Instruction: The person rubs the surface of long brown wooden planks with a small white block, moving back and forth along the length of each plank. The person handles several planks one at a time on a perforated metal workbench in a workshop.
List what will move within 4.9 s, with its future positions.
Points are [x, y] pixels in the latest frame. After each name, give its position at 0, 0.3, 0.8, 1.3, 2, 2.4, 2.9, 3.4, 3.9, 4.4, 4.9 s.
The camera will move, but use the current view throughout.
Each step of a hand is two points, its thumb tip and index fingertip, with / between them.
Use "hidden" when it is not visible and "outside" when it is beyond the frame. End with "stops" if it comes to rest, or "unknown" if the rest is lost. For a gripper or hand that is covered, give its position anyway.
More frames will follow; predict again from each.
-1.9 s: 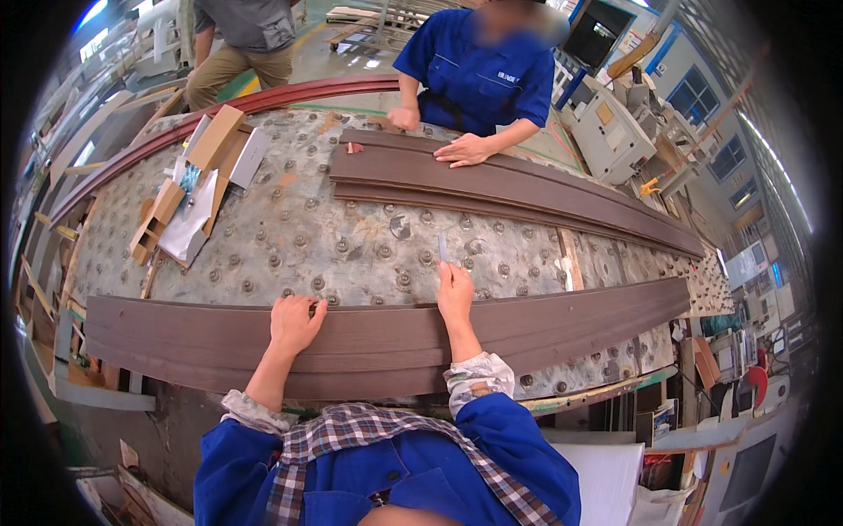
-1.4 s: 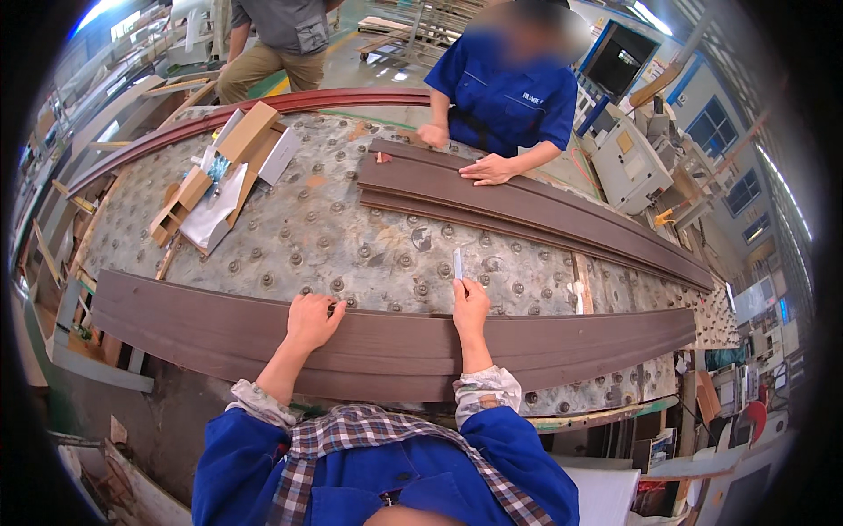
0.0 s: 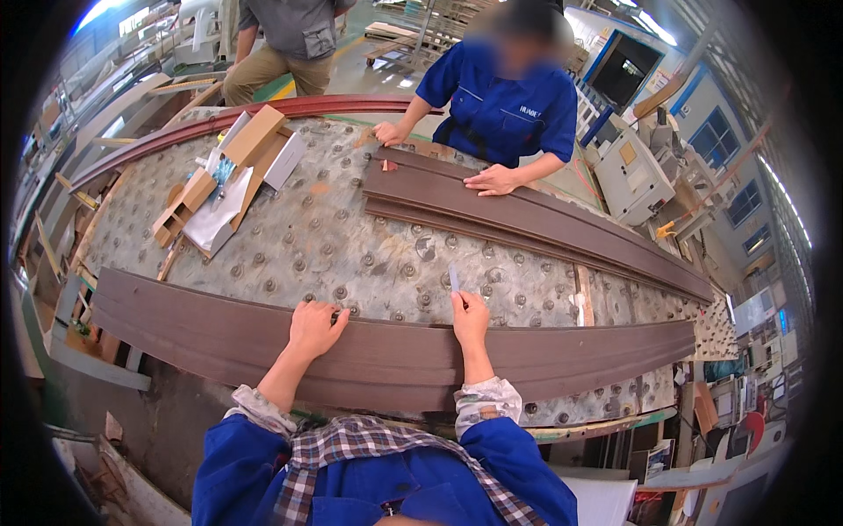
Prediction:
thin silver scraper blade: [454, 280] [453, 280] [452, 281] [451, 281] [458, 283] [473, 280] [456, 291] [467, 293] [497, 301] [311, 304] [464, 308]
left hand: [346, 313]/[337, 312] [345, 314]/[336, 314] [345, 313]/[337, 313] [345, 313]/[336, 313] [341, 311]/[334, 313] [342, 309]/[335, 315] [341, 307]/[333, 309] [337, 306]/[328, 308] [278, 298]/[272, 282] [235, 288]/[228, 266] [238, 290]/[231, 269]
right hand: [454, 295]/[457, 292] [452, 295]/[455, 293] [452, 295]/[455, 293] [451, 296]/[454, 293] [451, 295]/[455, 293] [468, 293]/[472, 290] [459, 309]/[461, 305] [464, 309]/[463, 306] [504, 317]/[504, 315] [314, 321]/[314, 316] [458, 322]/[459, 321]

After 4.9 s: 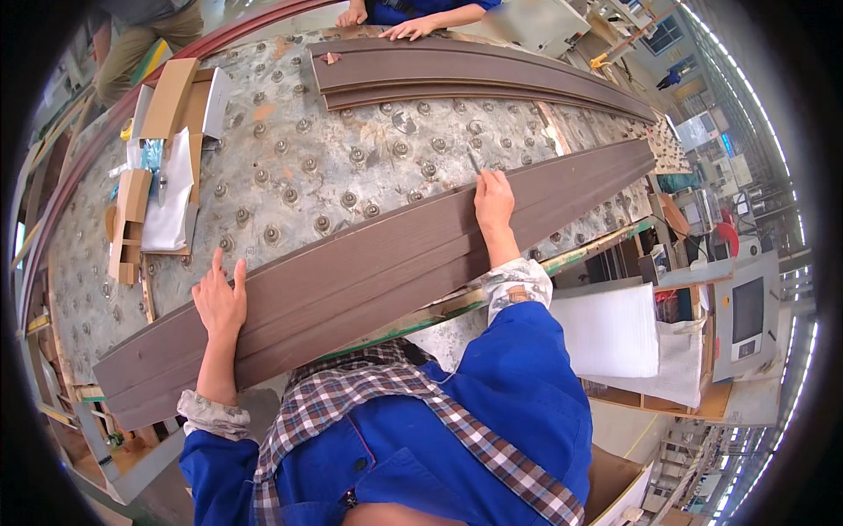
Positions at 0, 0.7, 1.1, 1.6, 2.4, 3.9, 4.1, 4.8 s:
thin silver scraper blade: [474, 163] [477, 168] [447, 182] [340, 214] [440, 144] [446, 150] [441, 145] [429, 155]
right hand: [474, 178]/[473, 176] [468, 181]/[469, 185] [446, 193]/[446, 200] [355, 234]/[356, 228] [447, 155]/[448, 150] [453, 157]/[454, 152] [449, 153]/[450, 149] [441, 164]/[441, 158]

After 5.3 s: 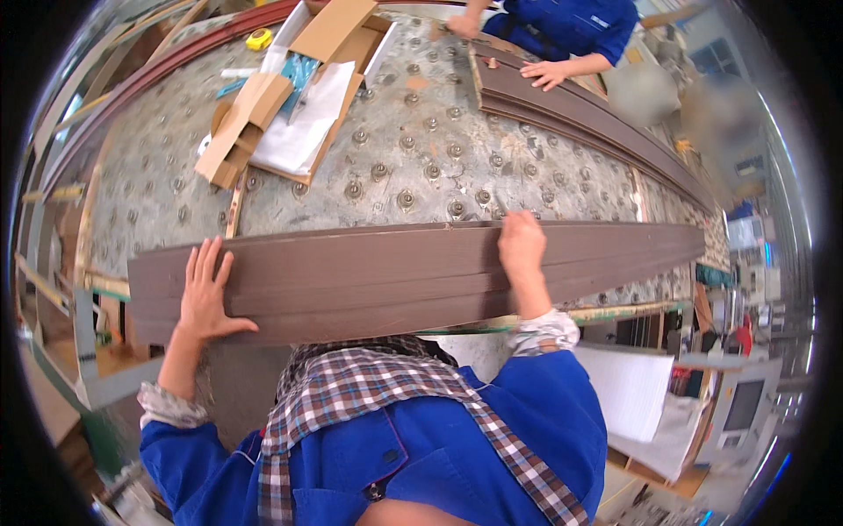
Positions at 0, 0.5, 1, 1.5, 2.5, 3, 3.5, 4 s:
thin silver scraper blade: [501, 206] [246, 205] [365, 196] [497, 208] [460, 215] [200, 237] [418, 208] hidden
left hand: [255, 319]/[229, 251] [268, 318]/[241, 250] [193, 279]/[173, 248] [151, 271]/[131, 257] [147, 277]/[129, 263] [151, 279]/[140, 253] [148, 291]/[133, 260] [145, 295]/[133, 262]
right hand: [508, 218]/[507, 218] [251, 218]/[252, 218] [372, 215]/[377, 208] [502, 225]/[506, 221] [465, 226]/[465, 233] [203, 246]/[205, 245] [421, 229]/[423, 227] [193, 247]/[195, 249]

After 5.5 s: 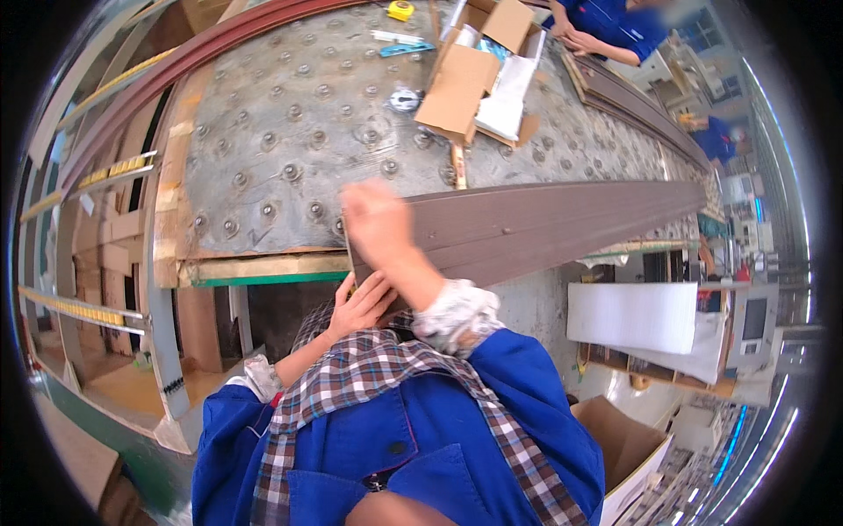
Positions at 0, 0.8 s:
right hand: [349, 200]/[353, 203] [380, 215]/[383, 218]

